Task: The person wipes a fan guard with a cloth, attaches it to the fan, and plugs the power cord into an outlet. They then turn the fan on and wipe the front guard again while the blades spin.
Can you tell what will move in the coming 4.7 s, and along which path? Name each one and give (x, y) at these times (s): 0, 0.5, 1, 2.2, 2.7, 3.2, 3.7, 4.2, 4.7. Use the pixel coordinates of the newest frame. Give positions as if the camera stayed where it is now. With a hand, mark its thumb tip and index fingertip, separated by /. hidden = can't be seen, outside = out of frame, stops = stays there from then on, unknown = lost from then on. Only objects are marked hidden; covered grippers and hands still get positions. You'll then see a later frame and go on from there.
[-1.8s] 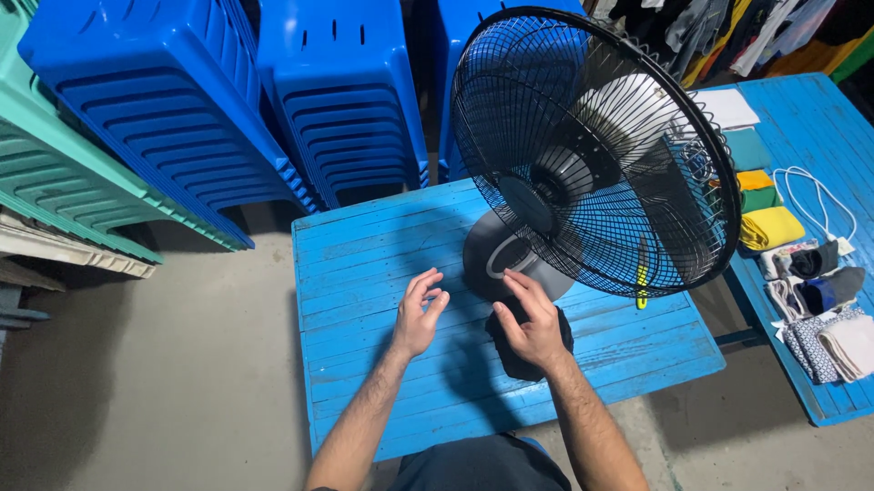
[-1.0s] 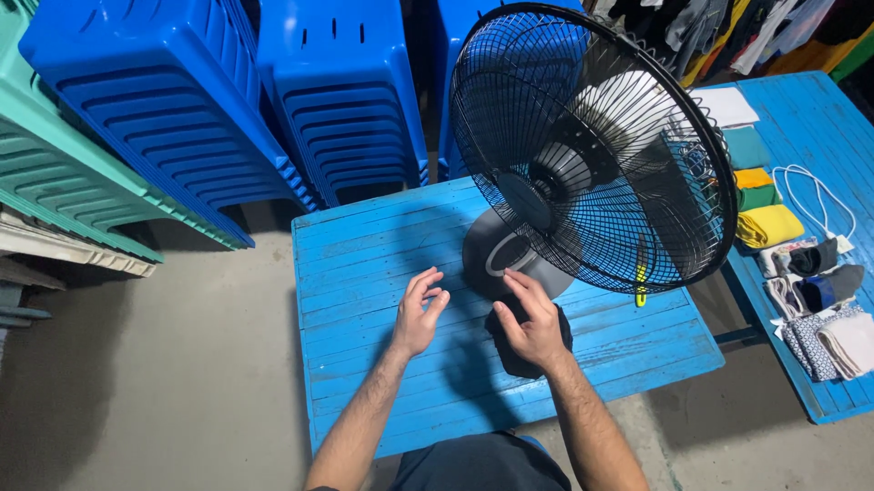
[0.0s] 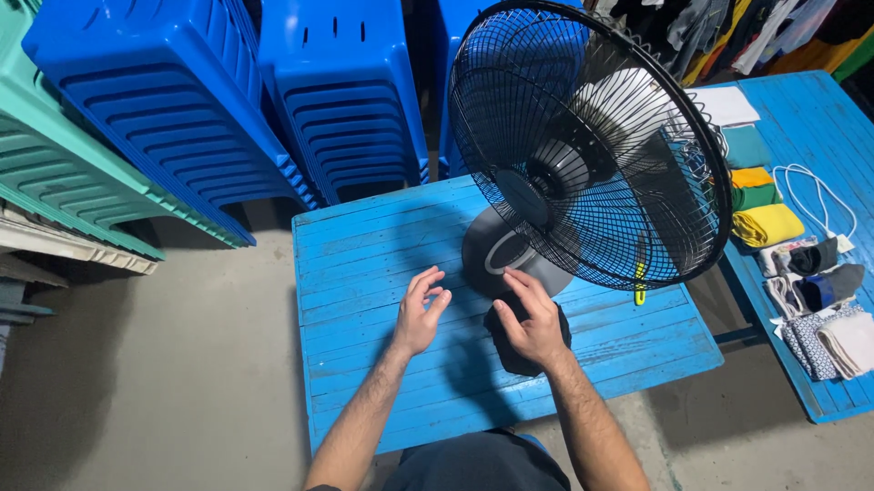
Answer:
left hand: (447, 295)/(443, 274) (447, 295)/(442, 274) (456, 305)/(449, 289) (438, 308)/(431, 293) (462, 328)/(460, 314) (445, 358)/(436, 344) (405, 395)/(395, 381) (351, 394)/(353, 371) (340, 407)/(349, 379)
right hand: (498, 303)/(505, 274) (499, 302)/(506, 274) (495, 315)/(505, 289) (502, 306)/(517, 265) (510, 348)/(537, 312) (499, 358)/(517, 315) (474, 376)/(489, 330) (441, 397)/(461, 356) (434, 406)/(457, 366)

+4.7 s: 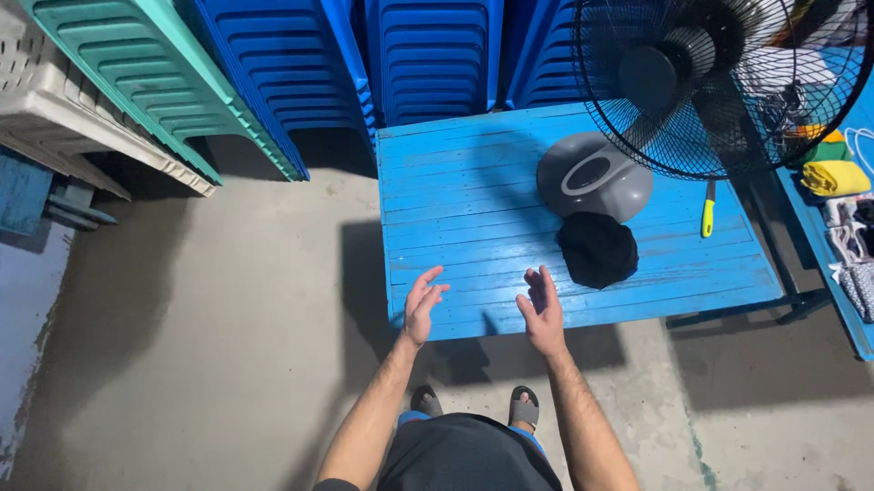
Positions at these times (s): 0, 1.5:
right hand: (519, 299)/(541, 268) (539, 297)/(554, 269)

